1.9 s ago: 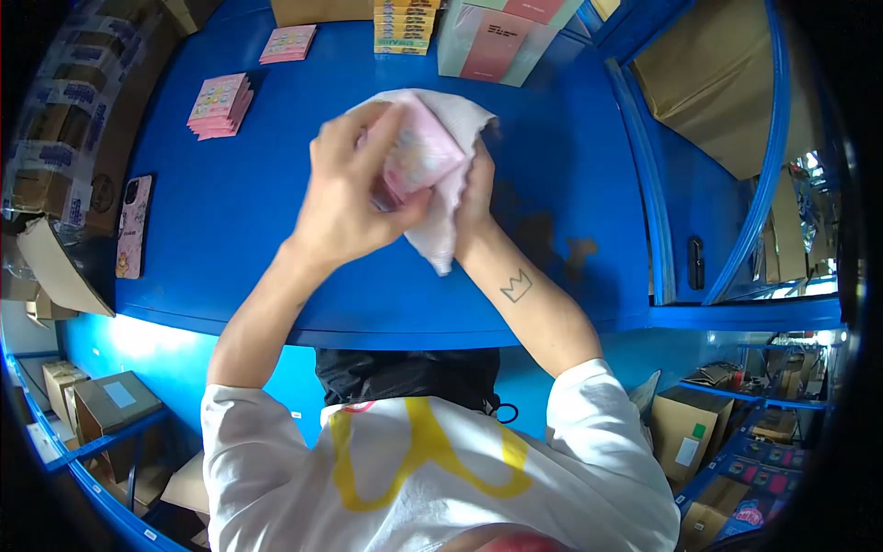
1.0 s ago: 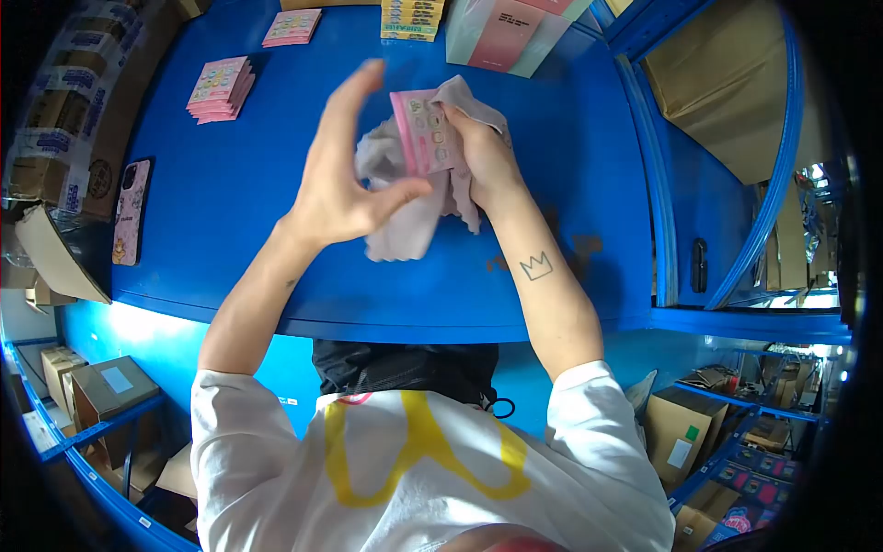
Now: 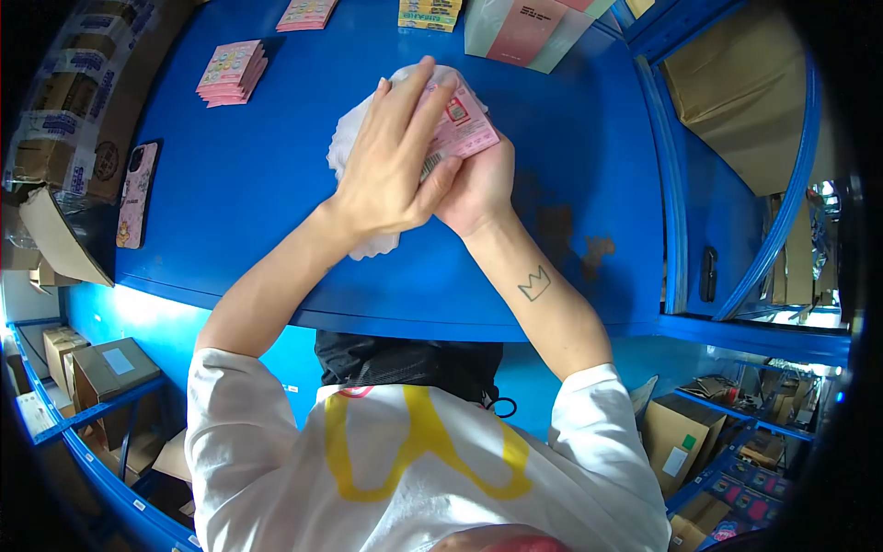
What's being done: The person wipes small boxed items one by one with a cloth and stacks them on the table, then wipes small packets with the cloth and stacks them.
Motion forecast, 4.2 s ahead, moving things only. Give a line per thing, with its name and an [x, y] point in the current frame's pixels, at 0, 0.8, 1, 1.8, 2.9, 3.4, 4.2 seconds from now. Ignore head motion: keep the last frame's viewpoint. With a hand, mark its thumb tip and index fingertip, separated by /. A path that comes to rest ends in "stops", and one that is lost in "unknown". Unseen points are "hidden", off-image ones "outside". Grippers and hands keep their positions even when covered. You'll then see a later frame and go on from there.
pale pink cleaning cloth: [356, 152] [404, 180] [397, 143] [427, 156] [403, 179] [401, 163] [397, 165]
small pink cartoon packet: [455, 124] [419, 75] [429, 102] [404, 95] [406, 115] [321, 0] [321, 6]
right hand: [470, 111]/[442, 83] [472, 99]/[427, 66] [477, 113]/[439, 82] [450, 117]/[433, 98] [461, 83]/[406, 84] [435, 93]/[398, 100] [421, 94]/[389, 103]

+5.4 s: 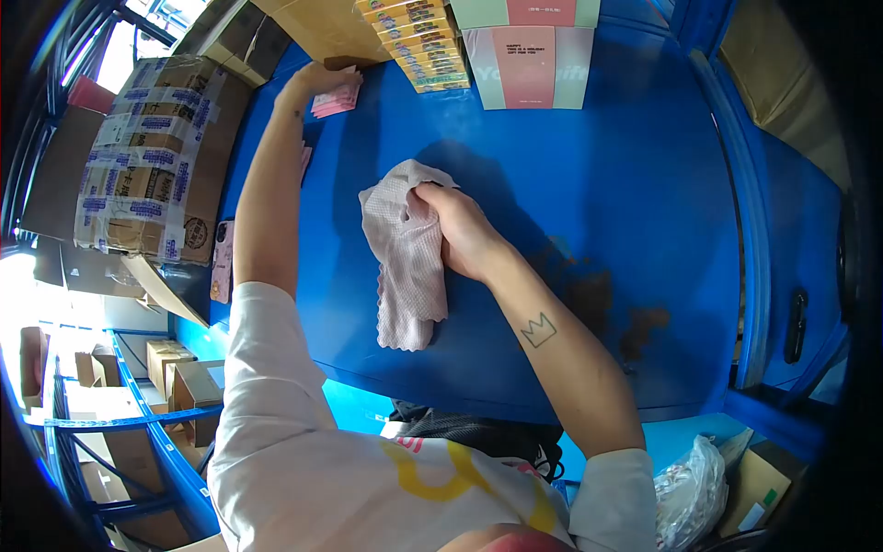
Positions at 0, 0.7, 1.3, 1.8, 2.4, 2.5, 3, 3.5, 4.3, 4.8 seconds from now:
left hand: [348, 90]/[330, 58] [331, 110]/[350, 65] [336, 116]/[354, 74] [333, 117]/[350, 71] [324, 108]/[333, 57] [329, 90]/[310, 49] [367, 89]/[345, 67] [363, 87]/[339, 64] [354, 68]/[354, 84] [362, 89]/[351, 76]

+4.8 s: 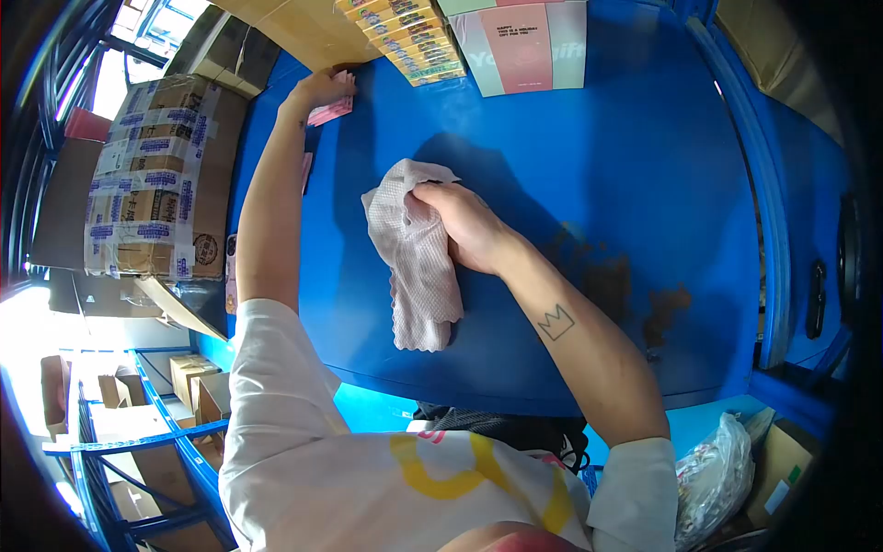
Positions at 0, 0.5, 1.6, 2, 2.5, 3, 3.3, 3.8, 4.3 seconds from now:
pale pink cleaning cloth: [417, 254] [416, 253] [484, 162] [483, 234] [466, 234] [467, 220] [432, 251] [469, 266] [423, 239]
small pink cartoon packet: hidden hidden [212, 226] [307, 230] [462, 231] [415, 181] [250, 222] [433, 205] [494, 232]
left hand: [357, 89]/[345, 77] [357, 85]/[336, 71] [294, 153]/[272, 149] [357, 241]/[289, 176] [457, 270]/[456, 210] [430, 224]/[422, 168] [293, 174]/[310, 145] [429, 227]/[408, 179] [459, 258]/[457, 192]
right hand: [415, 182]/[393, 201] [414, 184]/[393, 202] [594, 157]/[484, 80] [405, 235]/[397, 170] [461, 187]/[445, 154] [464, 179]/[442, 152] [417, 227]/[420, 170] [452, 211]/[423, 181] [406, 223]/[410, 175]

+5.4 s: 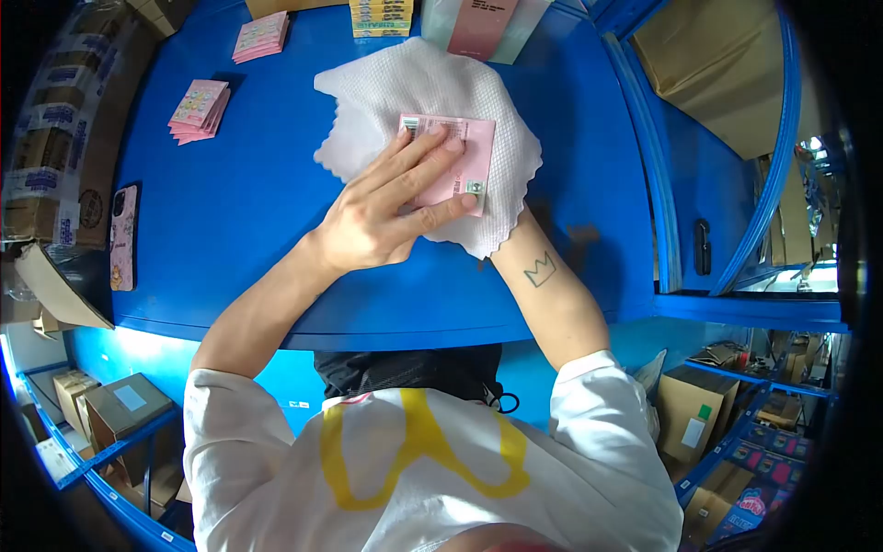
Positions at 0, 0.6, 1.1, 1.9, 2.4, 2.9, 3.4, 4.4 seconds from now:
pale pink cleaning cloth: [430, 131] [415, 180] [411, 180] [372, 173] [354, 178] [343, 184] [336, 187] [365, 174]
small pink cartoon packet: [447, 164] [360, 106] [352, 114] [264, 31] [265, 34] [259, 37] stops
left hand: [437, 202]/[464, 191] [333, 106]/[330, 86] [368, 127]/[345, 99] [283, 6]/[233, 14] [289, 6]/[239, 42] [286, 18]/[233, 33] [294, 5]/[241, 16] [224, 91]/[192, 88]
right hand: [453, 101]/[410, 107] [409, 107]/[373, 100] [402, 113]/[366, 102] [390, 129]/[366, 123] [372, 149]/[351, 147] [362, 151]/[343, 154] [357, 158]/[339, 164] [357, 138]/[341, 130]

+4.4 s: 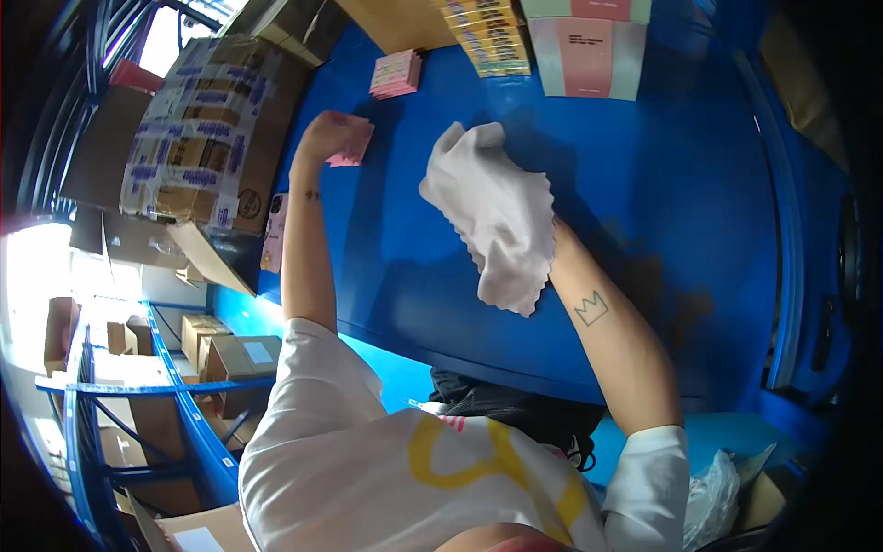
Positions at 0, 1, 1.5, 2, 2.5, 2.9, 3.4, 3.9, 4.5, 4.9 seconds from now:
pale pink cleaning cloth: [494, 211] [518, 210] [519, 204] [540, 187] [502, 248] [521, 191] [504, 200] [507, 208] [513, 226] [492, 213]
small pink cartoon packet: [349, 138] [493, 152] [530, 197] [541, 213] [461, 160] [529, 186] [530, 210] [394, 142] [462, 180] [373, 68]
left hand: [365, 127]/[338, 120] [517, 218]/[533, 181] [518, 231]/[540, 191] [531, 254]/[551, 216] [460, 178]/[463, 140] [532, 240]/[543, 177] [521, 252]/[551, 202] [381, 136]/[388, 118] [483, 209]/[459, 166] [399, 75]/[370, 67]
right hand: [485, 177]/[475, 166] [518, 174]/[510, 140] [526, 177]/[504, 146] [570, 179]/[537, 163] [470, 209]/[480, 163] [549, 179]/[516, 138] [470, 198]/[475, 140] [491, 179]/[502, 163] [513, 159]/[479, 150] [480, 160]/[469, 136]

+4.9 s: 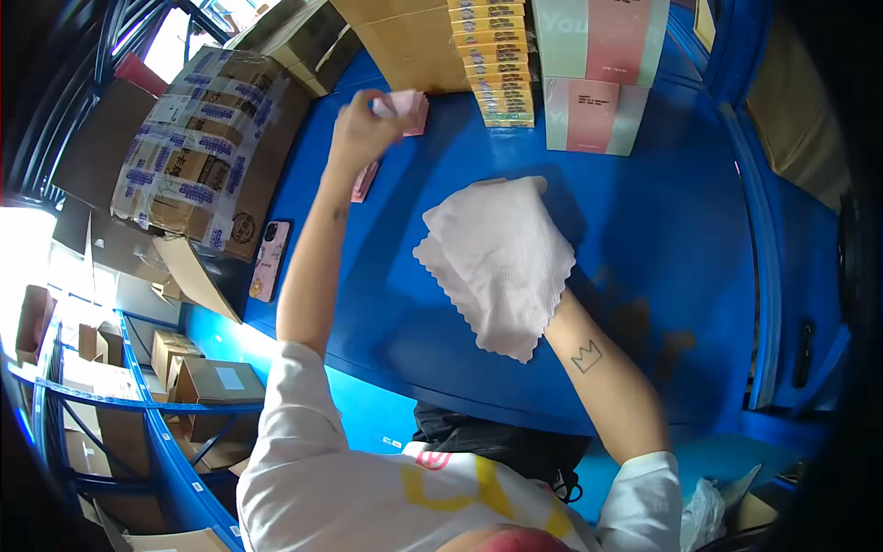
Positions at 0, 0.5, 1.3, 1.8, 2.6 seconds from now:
small pink cartoon packet: [396, 109] [410, 107] [410, 109] [410, 111] [378, 120]
left hand: [416, 118]/[386, 106] [423, 95]/[391, 102] [426, 94]/[390, 102] [426, 96]/[388, 100] [278, 279]/[264, 265]
right hand: [490, 209]/[479, 185] [502, 207]/[479, 196] [493, 219]/[460, 215] [496, 221]/[462, 217] [484, 203]/[460, 198]

